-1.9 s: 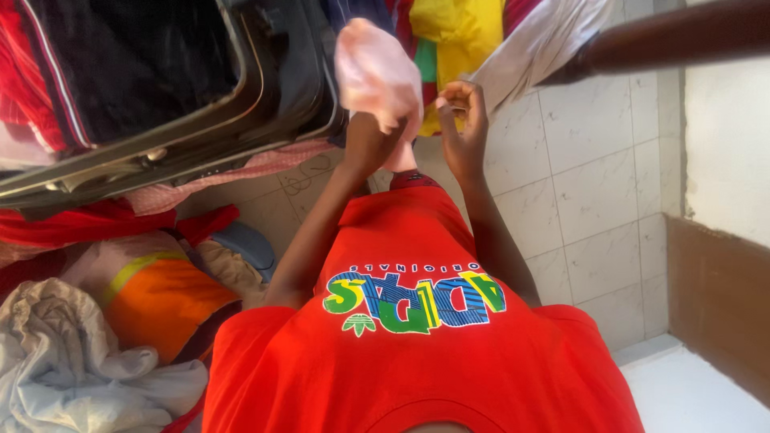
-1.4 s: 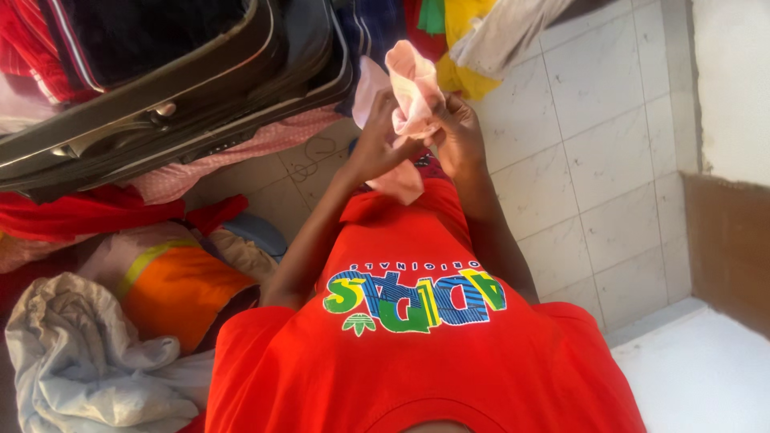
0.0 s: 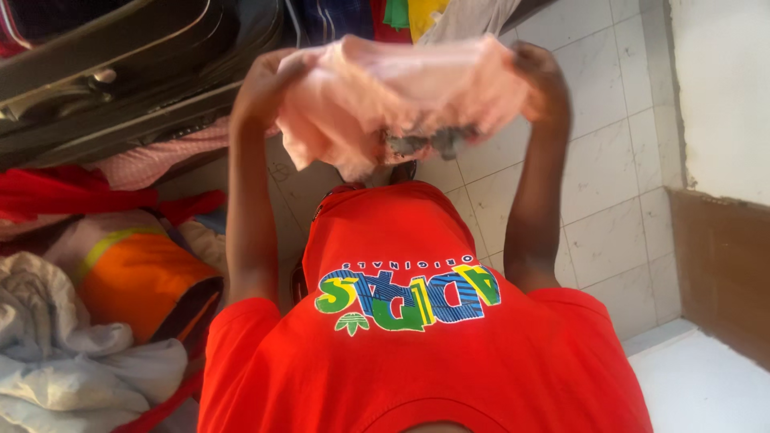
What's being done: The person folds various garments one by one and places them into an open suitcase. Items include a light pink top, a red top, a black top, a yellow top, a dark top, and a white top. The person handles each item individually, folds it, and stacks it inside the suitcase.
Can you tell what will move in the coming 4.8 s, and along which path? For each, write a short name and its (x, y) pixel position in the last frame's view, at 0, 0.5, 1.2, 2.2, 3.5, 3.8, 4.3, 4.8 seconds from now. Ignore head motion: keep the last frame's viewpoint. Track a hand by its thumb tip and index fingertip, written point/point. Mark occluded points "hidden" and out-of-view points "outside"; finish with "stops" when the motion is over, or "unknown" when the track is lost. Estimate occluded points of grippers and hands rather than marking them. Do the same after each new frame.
light pink top: (403, 99) (374, 71) (421, 94) (392, 60) (377, 112) (386, 134) (347, 145) (307, 178)
left hand: (308, 63)/(317, 65) (396, 120)/(397, 97) (402, 110)/(410, 89) (349, 91)/(360, 89) (378, 151)/(389, 146) (375, 179)/(392, 167) (367, 229)/(313, 180) (340, 219)/(324, 201)
right hand: (511, 62)/(507, 65) (394, 82)/(397, 71) (459, 79)/(449, 65) (429, 54)/(432, 53) (413, 149)/(431, 92) (396, 173)/(386, 134) (366, 158)/(361, 130) (297, 182)/(284, 130)

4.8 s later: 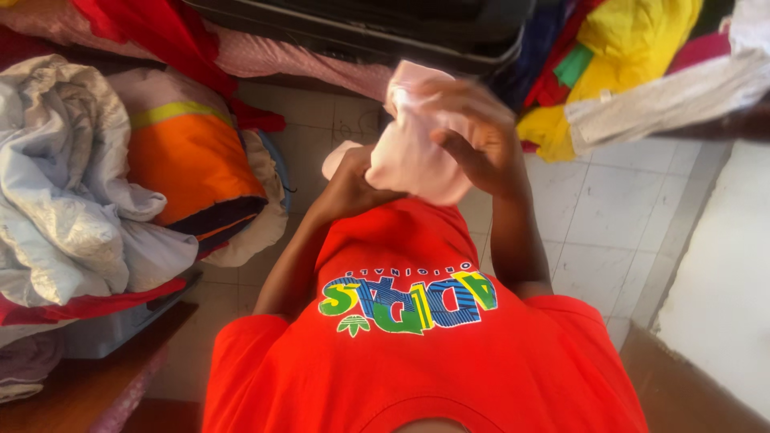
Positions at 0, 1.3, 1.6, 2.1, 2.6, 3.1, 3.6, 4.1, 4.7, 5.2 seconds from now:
light pink top: (415, 138) outside outside outside outside outside outside outside outside outside
left hand: (406, 191)/(402, 168) outside/(357, 4) outside outside outside outside outside outside (486, 13)/outside (537, 57)/(544, 33)
right hand: (423, 134)/(441, 84) outside outside (406, 1)/(399, 3) outside outside outside outside (496, 10)/outside (526, 38)/(541, 25)

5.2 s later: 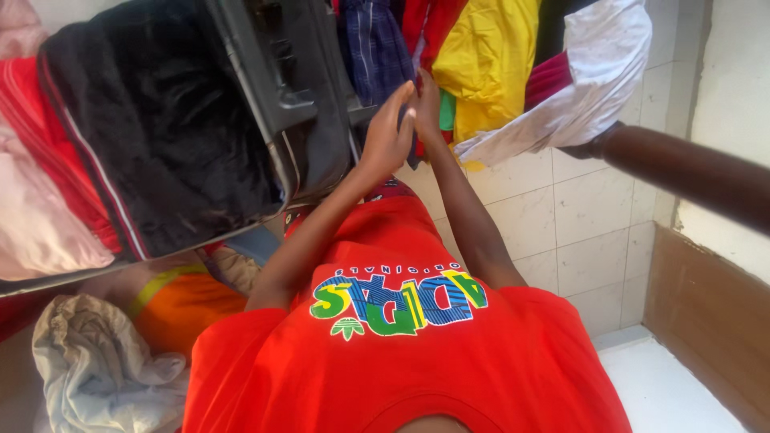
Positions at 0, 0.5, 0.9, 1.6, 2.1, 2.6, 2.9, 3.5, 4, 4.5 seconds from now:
red top: (431, 30) (447, 11) (443, 11) (422, 109) (384, 199) (357, 266) (367, 333) (408, 327) (431, 351) (408, 385)
left hand: (410, 113)/(407, 83) (397, 98)/(392, 87) (396, 42)/(400, 43) (379, 150)/(392, 126) (369, 201)/(369, 175) (341, 250)/(352, 241) (356, 270)/(370, 238) (342, 209)/(346, 212) (357, 248)/(371, 215) (315, 236)/(331, 227)
right hand: (405, 72)/(416, 50) (425, 39)/(426, 39) (411, 74)/(409, 70) (463, 103)/(457, 92) (405, 202)/(416, 160) (410, 246)/(430, 226) (438, 263)/(420, 231) (450, 284)/(458, 268) (485, 269)/(492, 260) (503, 291)/(496, 287)

